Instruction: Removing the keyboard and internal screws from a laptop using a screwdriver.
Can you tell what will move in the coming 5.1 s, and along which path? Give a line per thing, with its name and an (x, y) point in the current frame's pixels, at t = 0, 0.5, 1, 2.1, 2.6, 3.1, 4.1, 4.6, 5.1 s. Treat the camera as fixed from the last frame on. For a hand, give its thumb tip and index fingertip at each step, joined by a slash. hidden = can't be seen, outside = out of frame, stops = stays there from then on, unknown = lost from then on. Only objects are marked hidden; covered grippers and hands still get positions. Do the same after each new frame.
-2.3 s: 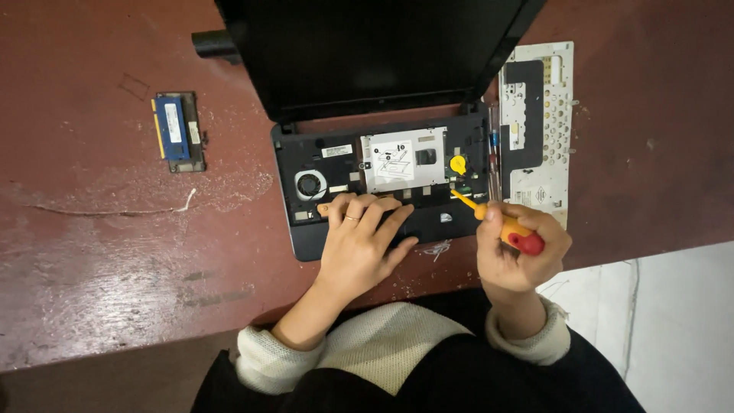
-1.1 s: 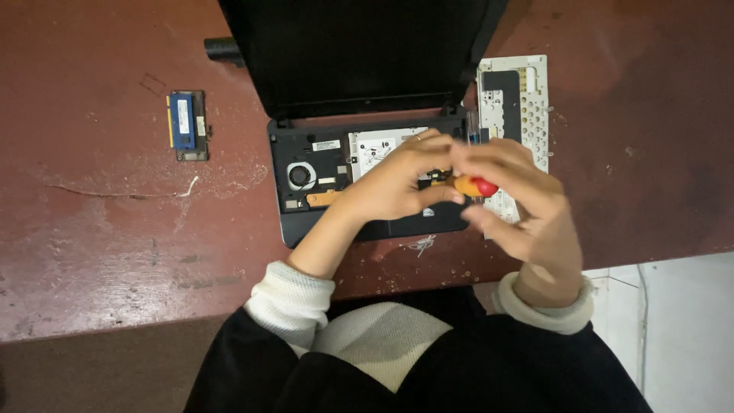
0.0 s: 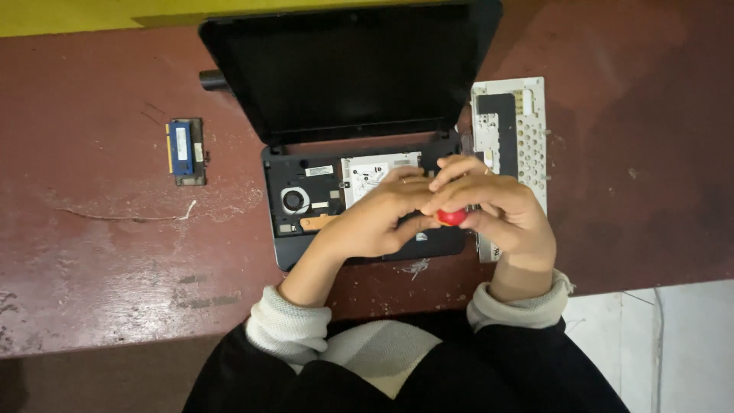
yellow screwdriver with red cap: (450, 213) (441, 210) (440, 209) (421, 197) (417, 188) (409, 187) (422, 220) (433, 300) (417, 239)
left hand: (445, 229)/(451, 221) (448, 228)/(446, 216) (455, 231)/(442, 200) (427, 216)/(425, 196) (435, 208)/(432, 194) (430, 207)/(424, 195) (432, 239)/(438, 223) (390, 287)/(403, 277) (365, 258)/(367, 245)
right hand: (456, 225)/(439, 207) (457, 221)/(448, 208) (446, 229)/(440, 199) (424, 212)/(431, 212) (504, 201)/(513, 203) (506, 204)/(512, 203) (508, 221)/(522, 212) (412, 306)/(425, 284) (412, 226)/(424, 229)

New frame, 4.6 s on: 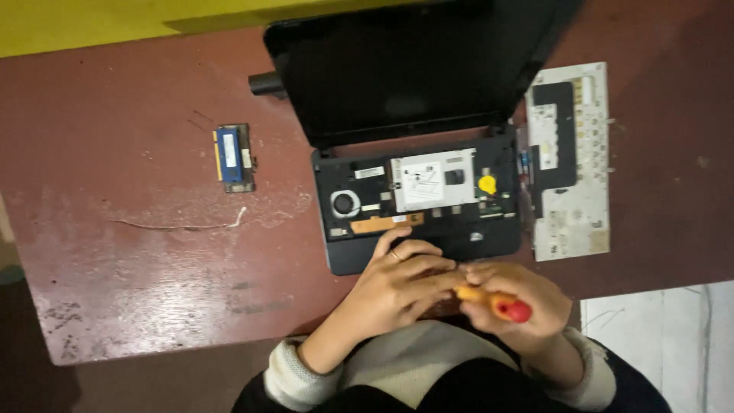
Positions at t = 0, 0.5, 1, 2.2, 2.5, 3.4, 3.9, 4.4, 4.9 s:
yellow screwdriver with red cap: (487, 299) (477, 240) (471, 241) (461, 222) (443, 228) (450, 229) (449, 240) (444, 235) (444, 242)
left hand: (449, 289)/(464, 279) (418, 259)/(419, 246) (419, 259)/(415, 249) (457, 229)/(466, 213) (461, 238)/(456, 204) (443, 236)/(455, 221) (449, 237)/(443, 221) (447, 248)/(441, 219) (443, 257)/(450, 218)
right hand: (465, 306)/(478, 284) (472, 227)/(483, 229) (451, 225)/(476, 225) (455, 228)/(448, 207) (448, 238)/(437, 220) (452, 240)/(432, 215) (438, 260)/(431, 233) (434, 254)/(428, 222) (438, 258)/(426, 227)

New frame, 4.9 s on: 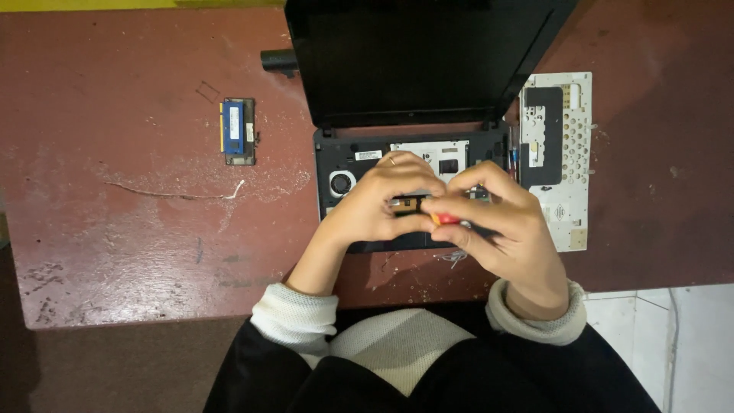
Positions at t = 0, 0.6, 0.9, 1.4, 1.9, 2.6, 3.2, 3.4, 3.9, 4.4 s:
yellow screwdriver with red cap: (442, 218) (426, 203) (419, 198) (377, 177) (371, 174) (449, 250) (429, 171) (422, 173) (380, 166) (383, 162)
left hand: (439, 234)/(447, 198) (439, 220)/(436, 203) (438, 217)/(432, 202) (402, 198)/(396, 181) (398, 190)/(387, 178) (408, 256)/(409, 222) (320, 206)/(310, 177) (318, 206)/(309, 176) (321, 208)/(311, 182) (380, 170)/(394, 156)
right hand: (435, 230)/(426, 200) (437, 205)/(433, 192) (419, 207)/(428, 198) (537, 203)/(535, 193) (549, 203)/(557, 187) (440, 273)/(441, 234) (429, 180)/(460, 156) (419, 183)/(442, 165) (371, 171)/(373, 154) (387, 171)/(370, 148)

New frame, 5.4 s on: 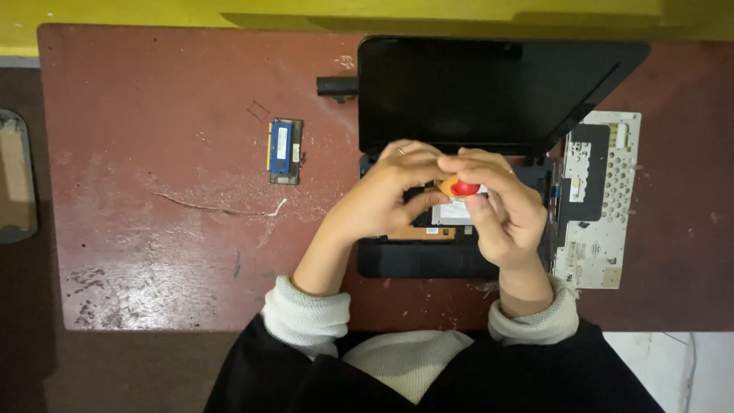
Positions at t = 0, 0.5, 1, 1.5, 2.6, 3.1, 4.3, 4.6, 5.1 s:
yellow screwdriver with red cap: (454, 187) (451, 192) (446, 197) (457, 195) (457, 186) (454, 193) (446, 185) (431, 182) (406, 178)
left hand: (450, 204)/(455, 188) (449, 207)/(450, 193) (446, 215)/(442, 192) (456, 221)/(457, 168) (457, 208)/(451, 179) (454, 210)/(457, 188) (453, 204)/(451, 190) (444, 201)/(442, 187) (435, 198)/(423, 187)
right hand: (464, 196)/(456, 175) (456, 204)/(452, 190) (438, 211)/(448, 189) (446, 207)/(454, 181) (453, 201)/(464, 173) (455, 204)/(453, 178) (486, 183)/(476, 147) (428, 207)/(423, 182) (504, 217)/(507, 208)

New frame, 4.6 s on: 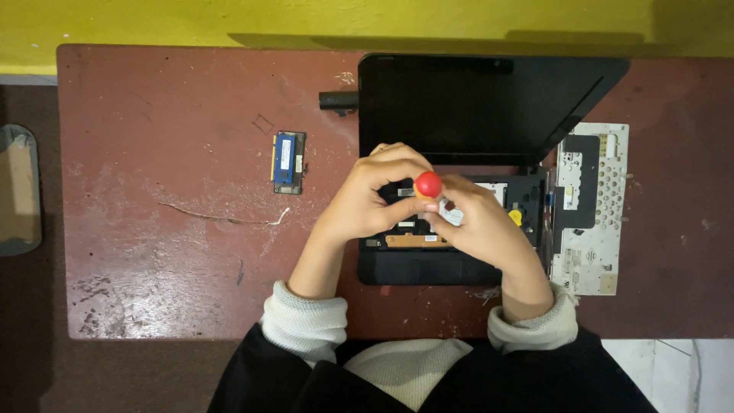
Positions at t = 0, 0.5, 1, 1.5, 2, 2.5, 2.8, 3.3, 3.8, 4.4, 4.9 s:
yellow screwdriver with red cap: (427, 188) (403, 184) (397, 185) (418, 190) (425, 207) (503, 291) (447, 221) (408, 209) (395, 205) (388, 211) (386, 199)
left hand: (439, 206)/(438, 192) (431, 202)/(419, 192) (420, 202)/(411, 191) (439, 207)/(432, 196) (446, 230)/(445, 216) (489, 304)/(496, 287) (351, 187)/(344, 159) (371, 189)/(363, 169) (363, 185)/(359, 164) (393, 221)/(388, 200) (396, 221)/(398, 200)
right hand: (425, 213)/(420, 190) (499, 223)/(502, 214) (591, 241)/(609, 233) (601, 250)/(626, 235) (610, 258)/(616, 247) (493, 301)/(507, 274) (439, 234)/(476, 207) (402, 216)/(420, 201) (384, 211)/(387, 206) (375, 231)/(375, 196) (384, 209)/(383, 186)

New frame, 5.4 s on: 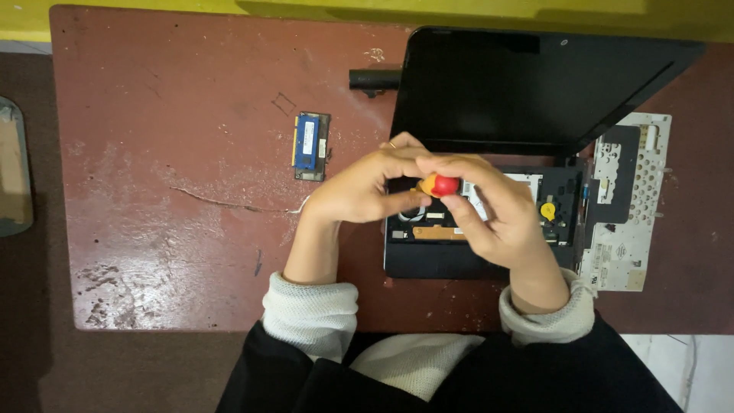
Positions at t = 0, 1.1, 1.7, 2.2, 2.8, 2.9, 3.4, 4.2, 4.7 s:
yellow screwdriver with red cap: (435, 185) (435, 187) (433, 193) (434, 193) (431, 189) (442, 190) (441, 193) (412, 185) (308, 174)
left hand: (435, 204)/(446, 194) (440, 214)/(436, 186) (434, 213)/(431, 189) (438, 216)/(435, 190) (442, 215)/(437, 186) (437, 204)/(441, 187) (430, 204)/(441, 190) (415, 201)/(427, 181) (322, 194)/(321, 179)
right hand: (437, 196)/(434, 167) (437, 202)/(447, 167) (441, 205)/(435, 181) (438, 209)/(435, 179) (439, 200)/(434, 186) (456, 196)/(439, 186) (490, 218)/(461, 180) (413, 195)/(420, 189) (602, 235)/(601, 229)

